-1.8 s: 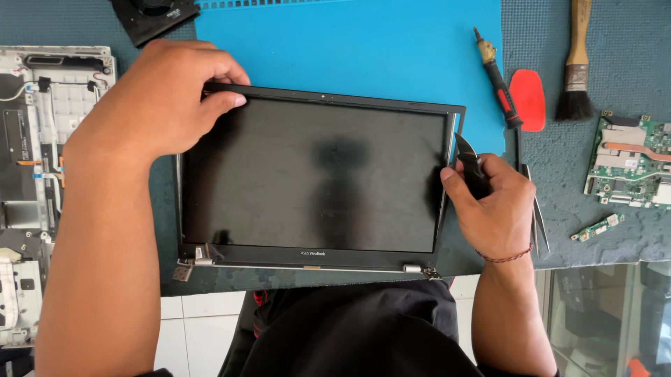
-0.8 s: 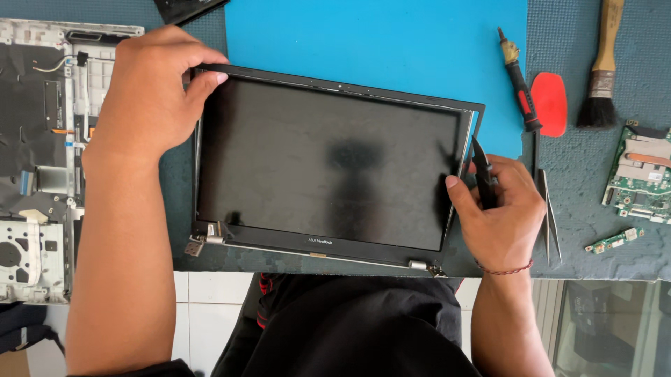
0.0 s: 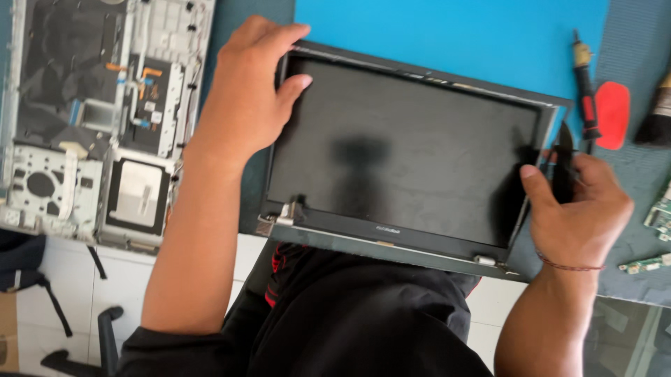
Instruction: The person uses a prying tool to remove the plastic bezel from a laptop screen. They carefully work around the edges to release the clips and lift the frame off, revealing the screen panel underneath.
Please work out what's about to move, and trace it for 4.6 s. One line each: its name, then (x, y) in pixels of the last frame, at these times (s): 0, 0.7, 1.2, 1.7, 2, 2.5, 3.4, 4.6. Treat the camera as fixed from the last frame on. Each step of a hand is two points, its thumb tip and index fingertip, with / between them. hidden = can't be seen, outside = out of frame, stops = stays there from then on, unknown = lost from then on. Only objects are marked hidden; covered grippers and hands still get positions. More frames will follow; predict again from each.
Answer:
black plastic screen bezel: (388, 230) (379, 231) (366, 227) (353, 220) (352, 222) (360, 227) (383, 237) (382, 235)
laptop screen panel with lid: (407, 155) (398, 147) (391, 142) (372, 137) (371, 137) (369, 137) (394, 161) (397, 157)
black-handled prying blade: (564, 163) (429, 194) (312, 178) (294, 180) (291, 179) (332, 241) (317, 219) (330, 233)
left hand: (305, 78)/(308, 28) (269, 171)/(271, 161) (255, 199)/(264, 163) (251, 202)/(255, 159) (250, 204)/(257, 165) (249, 202)/(258, 162) (279, 235)/(278, 217) (283, 232)/(282, 215)
right hand: (528, 167)/(560, 156) (435, 206)/(432, 178) (335, 168)/(301, 183) (293, 183)/(277, 195) (308, 160)/(277, 183) (354, 237)/(327, 211) (315, 241)/(317, 210) (343, 221)/(345, 227)

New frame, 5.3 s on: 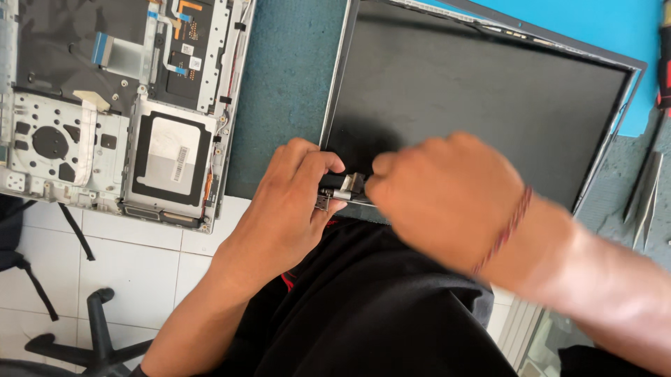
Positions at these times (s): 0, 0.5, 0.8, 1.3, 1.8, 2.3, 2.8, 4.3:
black-handled prying blade: (366, 192) (363, 217) (367, 216) (400, 215) (387, 218) (461, 229) (443, 226) hidden
left hand: (335, 200)/(339, 172) (332, 214)/(341, 169) (326, 210)/(342, 164) (336, 180)/(345, 160) (343, 184)/(345, 159) (348, 199)/(352, 165) (391, 206)/(361, 161) (440, 219)/(443, 206)
right hand: (405, 190)/(406, 208) (377, 224)/(377, 229) (378, 222)/(381, 258) (412, 225)/(403, 223) (420, 245)/(397, 205) (496, 260)/(445, 220) (465, 257)/(438, 210) (546, 228)/(533, 248)

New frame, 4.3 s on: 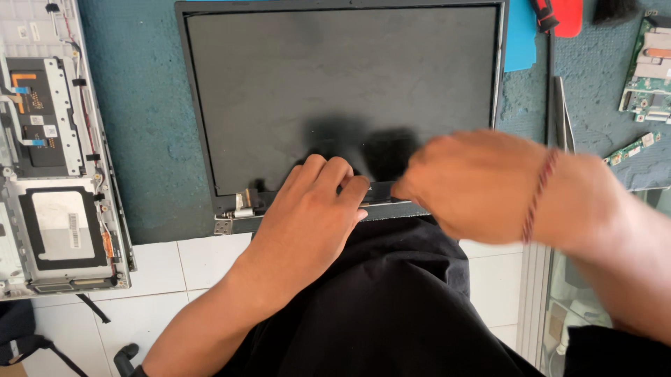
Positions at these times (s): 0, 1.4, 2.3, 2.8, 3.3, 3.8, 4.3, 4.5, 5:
black plastic screen bezel: (369, 191) (376, 192) (389, 192) (389, 189) (397, 189) (392, 188) (395, 183) (394, 182) (354, 187)
laptop screen panel with lid: (349, 103) (347, 103) (340, 107) (335, 105) (337, 102) (333, 107) (334, 104) (333, 104) (350, 100)
black-handled prying blade: hidden hidden hidden (439, 209) (588, 159) (531, 149) (517, 154) (513, 152) (533, 139)
left hand: (358, 207)/(353, 195) (368, 200)/(364, 189) (382, 202)/(377, 194) (389, 201)/(385, 186) (389, 198)/(389, 183) (385, 189)/(386, 184) (384, 186)/(388, 184) (385, 190)/(389, 181) (211, 171)/(193, 155)
right hand: (452, 191)/(447, 213) (478, 202)/(437, 212) (502, 215)/(460, 211) (489, 247)/(448, 194) (561, 169)/(555, 148) (490, 162)/(504, 165) (491, 159)/(506, 155) (489, 158)/(502, 153) (517, 145)/(516, 142)

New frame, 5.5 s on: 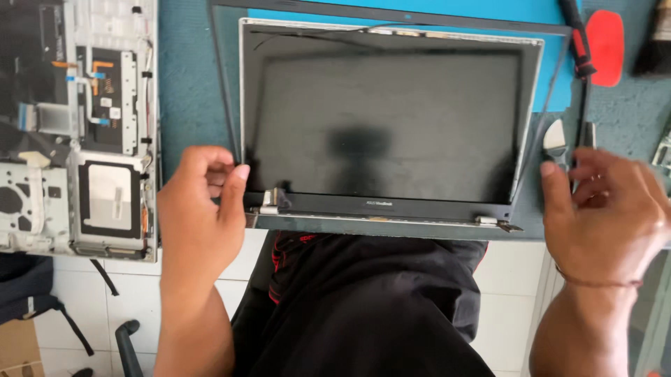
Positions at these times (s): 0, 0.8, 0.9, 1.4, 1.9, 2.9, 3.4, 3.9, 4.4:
black plastic screen bezel: (379, 204) (377, 189) (379, 188) (379, 174) (385, 164) (379, 150) (365, 58) (394, 12) outside
left hand: (240, 168)/(231, 164) (228, 178)/(222, 131) (228, 175)/(224, 130) (225, 156)/(212, 108) (240, 146)/(222, 100) (266, 106)/(232, 79) (209, 22)/outside outside outside
right hand: (552, 162)/(577, 161) (521, 177)/(542, 177) (522, 178)/(543, 178) (528, 167)/(555, 176) (531, 154)/(550, 154) (525, 139)/(536, 140) (540, 39)/(555, 22) (560, 9)/outside outside

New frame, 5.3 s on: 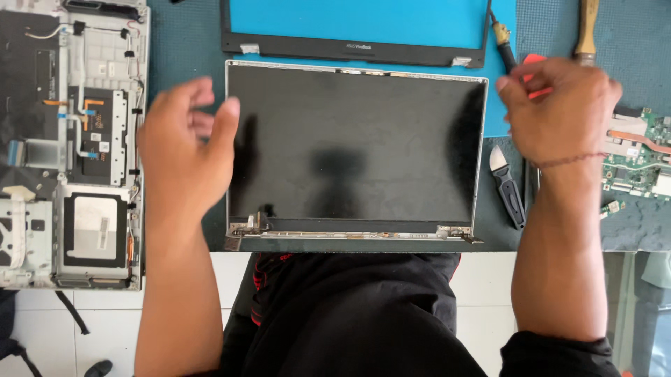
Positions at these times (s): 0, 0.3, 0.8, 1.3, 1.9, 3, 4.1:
laptop screen panel with lid: (353, 151) (352, 152) (353, 150) (345, 145) (344, 146) (351, 134) (341, 141)
left hand: (227, 104)/(212, 84) (229, 129)/(218, 115) (224, 132)/(217, 119) (202, 137)/(203, 115) (201, 137)/(187, 116) (197, 154)/(174, 130) (192, 150)/(168, 122)
right hand: (504, 80)/(511, 81) (476, 123)/(486, 120) (492, 107)/(493, 103) (485, 112)/(487, 103) (486, 112)/(491, 98) (518, 110)/(524, 92) (497, 126)/(509, 86)

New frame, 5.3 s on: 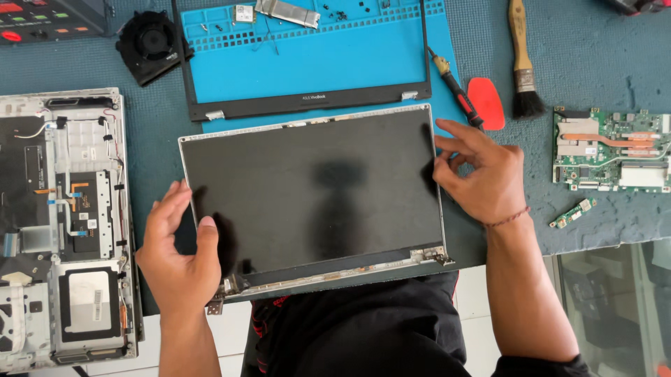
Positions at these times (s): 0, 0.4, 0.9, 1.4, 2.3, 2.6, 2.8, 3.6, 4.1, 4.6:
laptop screen panel with lid: (317, 197) (320, 203) (326, 210) (319, 224) (314, 223) (312, 222) (316, 219) (313, 219) (320, 212) (322, 216)
left hand: (204, 222)/(189, 196) (201, 218)/(193, 197) (217, 240)/(197, 196) (176, 272)/(191, 214) (211, 257)/(201, 225) (203, 260)/(191, 228) (210, 255)/(201, 222) (236, 259)/(213, 208) (218, 313)/(225, 267) (229, 282)/(236, 247)
right hand: (446, 158)/(441, 124) (448, 169)/(442, 140) (451, 165)/(450, 143) (451, 163)/(450, 143) (460, 168)/(456, 141) (460, 167)/(457, 141) (459, 167)/(455, 141) (444, 160)/(451, 169) (465, 175)/(457, 176) (445, 171)/(456, 183)

